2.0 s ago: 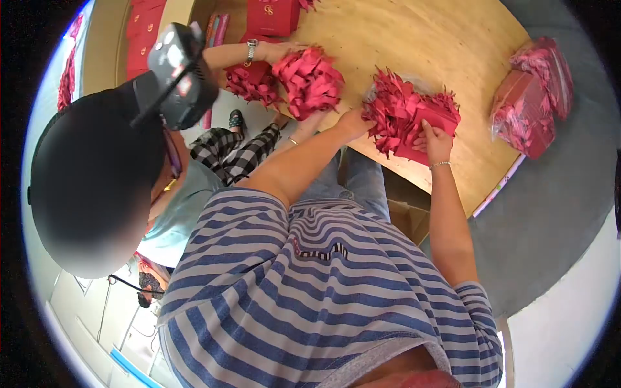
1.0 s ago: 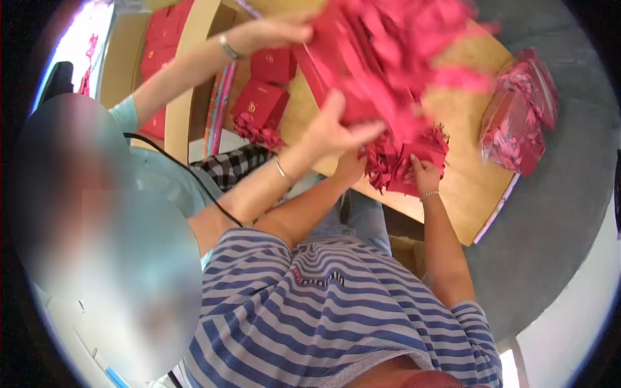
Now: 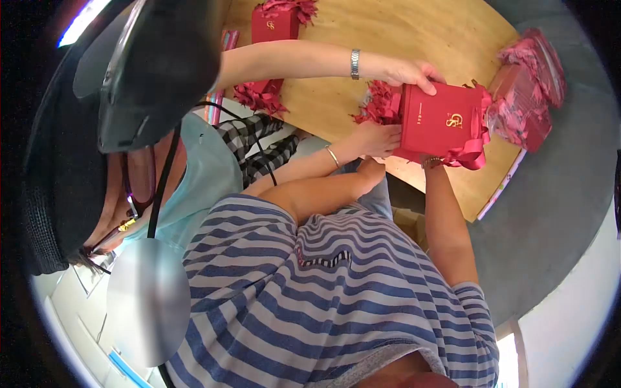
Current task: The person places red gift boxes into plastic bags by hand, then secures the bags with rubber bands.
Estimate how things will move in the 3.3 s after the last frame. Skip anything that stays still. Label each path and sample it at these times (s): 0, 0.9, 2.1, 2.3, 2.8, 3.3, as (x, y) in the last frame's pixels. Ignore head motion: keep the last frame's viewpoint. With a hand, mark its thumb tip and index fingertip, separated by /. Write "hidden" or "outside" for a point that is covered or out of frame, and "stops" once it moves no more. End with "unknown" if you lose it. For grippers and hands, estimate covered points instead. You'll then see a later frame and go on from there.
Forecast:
large stack of red gift bags: (380, 105) (377, 113) hidden hidden (419, 118) (426, 106)
bundle of red gift bags: hidden (431, 126) (419, 129) (419, 131) (423, 133) (420, 125)
left hand: (401, 142)/(402, 141) (407, 138)/(418, 137) (415, 122)/(411, 118) (412, 123)/(408, 114) (420, 131)/(404, 121) (430, 139)/(399, 90)
right hand: (415, 137)/(418, 128) (406, 138)/(410, 122) (407, 169)/(406, 146) (416, 190)/(411, 170) (431, 160)/(439, 126) (430, 157)/(438, 124)

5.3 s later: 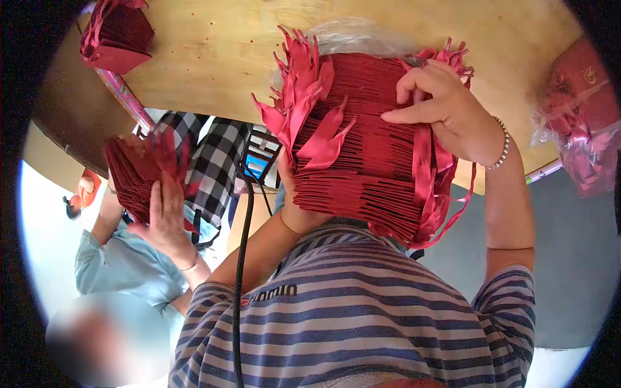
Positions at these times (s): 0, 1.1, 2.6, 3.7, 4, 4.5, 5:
large stack of red gift bags: hidden (351, 127) (258, 182) (211, 175) (283, 167) (296, 163) (272, 212)
bundle of red gift bags: (118, 37) (118, 37) (118, 37) (96, 50) (99, 14) hidden (563, 356)
right hand: (430, 117)/(392, 119) (427, 200)/(382, 219) unknown

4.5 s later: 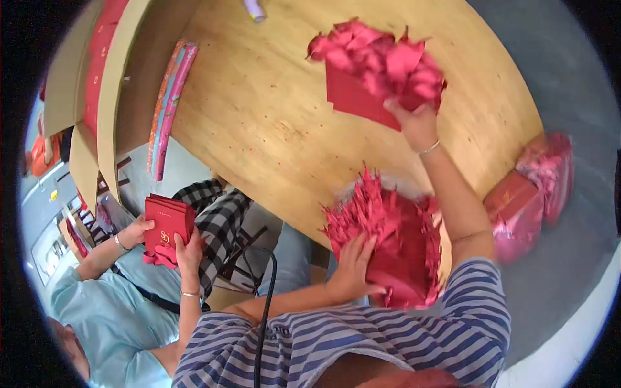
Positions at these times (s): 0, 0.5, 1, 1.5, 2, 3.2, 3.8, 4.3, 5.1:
large stack of red gift bags: (388, 242) (403, 255) (419, 248) (426, 267) (433, 277) (429, 266) (422, 258) (419, 251) (419, 258)
bundle of red gift bags: (380, 76) (510, 261) (389, 316) (406, 300) (411, 288) (408, 272) (402, 262) (397, 256) (398, 262)
left hand: (384, 291)/(370, 236) (392, 289)/(382, 229) (383, 299)/(380, 241) (383, 317)/(374, 243) (420, 297)/(419, 270) (411, 284)/(414, 263) (412, 281)/(411, 261) (412, 275)/(412, 252) (412, 282)/(409, 255)
right hand: (385, 105)/(392, 92) (516, 286)/(525, 269) (429, 340)/(435, 311) (427, 310)/(437, 279) (433, 292)/(445, 265) (422, 288)/(453, 254) (405, 286)/(423, 262) (400, 279)/(421, 255) (408, 281)/(425, 255)

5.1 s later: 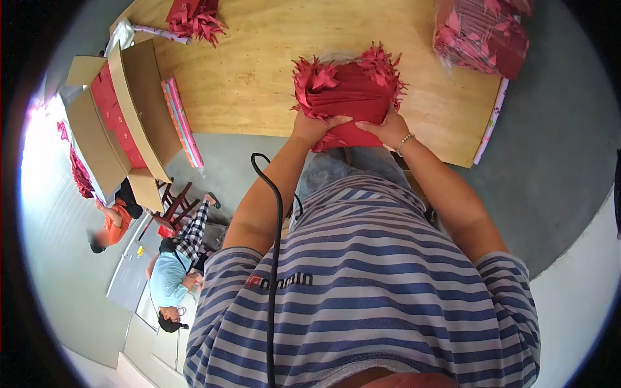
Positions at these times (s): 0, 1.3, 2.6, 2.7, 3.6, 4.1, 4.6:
clear plastic bag: (338, 57) (336, 58) (339, 57) (344, 56) (363, 52) (371, 52) (363, 62)
right hand: (357, 126)/(380, 101) (353, 55)/(360, 52) (358, 60)/(361, 54) (369, 56)/(369, 50) (417, 69)/(418, 65) (397, 60)/(403, 58) (413, 89)/(413, 84)

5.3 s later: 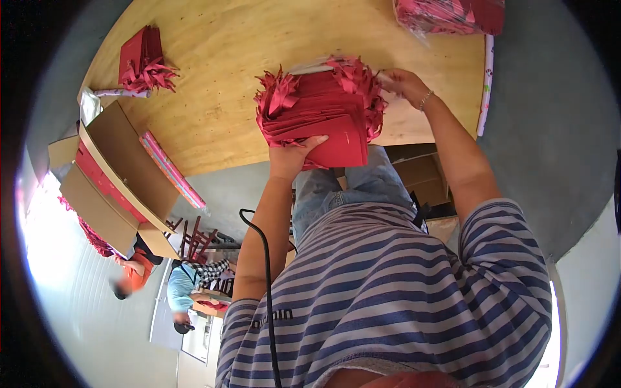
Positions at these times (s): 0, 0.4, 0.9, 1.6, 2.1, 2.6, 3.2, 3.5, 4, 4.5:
large stack of red gift bags: (320, 112) (324, 112) (325, 114) (332, 115) (329, 117) (324, 118) (322, 120) (314, 119) (300, 128) (296, 125)
clear plastic bag: (315, 68) (315, 67) (384, 104) (373, 131) (366, 53) (383, 93) (384, 114) (322, 59) (322, 59) (317, 60)
left hand: (325, 139)/(307, 118) (325, 138)/(305, 118) (325, 136)/(306, 118) (322, 133)/(306, 117) (325, 134)/(309, 117) (326, 135)/(310, 121) (326, 134)/(312, 121) (322, 131)/(310, 129) (275, 150)/(278, 126) (282, 103)/(283, 104)
right hand: (382, 82)/(381, 83) (389, 117)/(389, 112) (385, 111)/(383, 111) (368, 147)/(366, 150) (382, 70)/(381, 69) (392, 106)/(391, 97) (384, 161)/(384, 168) (313, 167)/(319, 160) (301, 131)/(311, 133) (306, 129)/(314, 131)

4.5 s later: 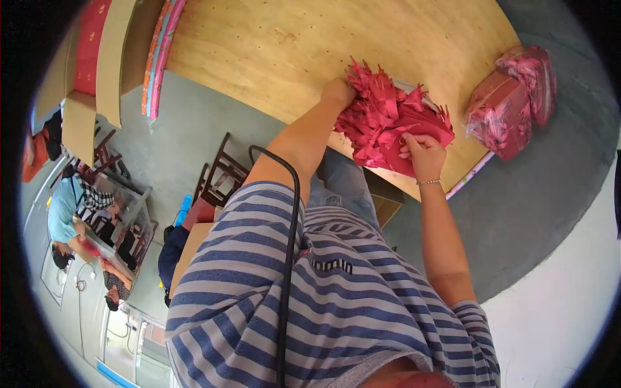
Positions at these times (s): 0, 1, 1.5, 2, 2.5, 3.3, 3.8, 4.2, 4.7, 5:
large stack of red gift bags: (396, 124) (397, 123) (397, 125) (407, 134) (403, 134) (402, 136) (402, 140) (408, 142) (421, 141) (426, 147)
clear plastic bag: (403, 85) (393, 85) (400, 87) (373, 90) (360, 93) (355, 95) (355, 122) (378, 129) (400, 129) (439, 159)
left hand: (353, 88)/(347, 88) (354, 98)/(353, 98) (351, 82)/(350, 85) (382, 107)/(373, 111) (339, 118)/(339, 116) (345, 150)/(344, 149) (357, 176)/(355, 172) (371, 134)/(360, 125) (423, 88)/(415, 84) (450, 139)/(453, 137)

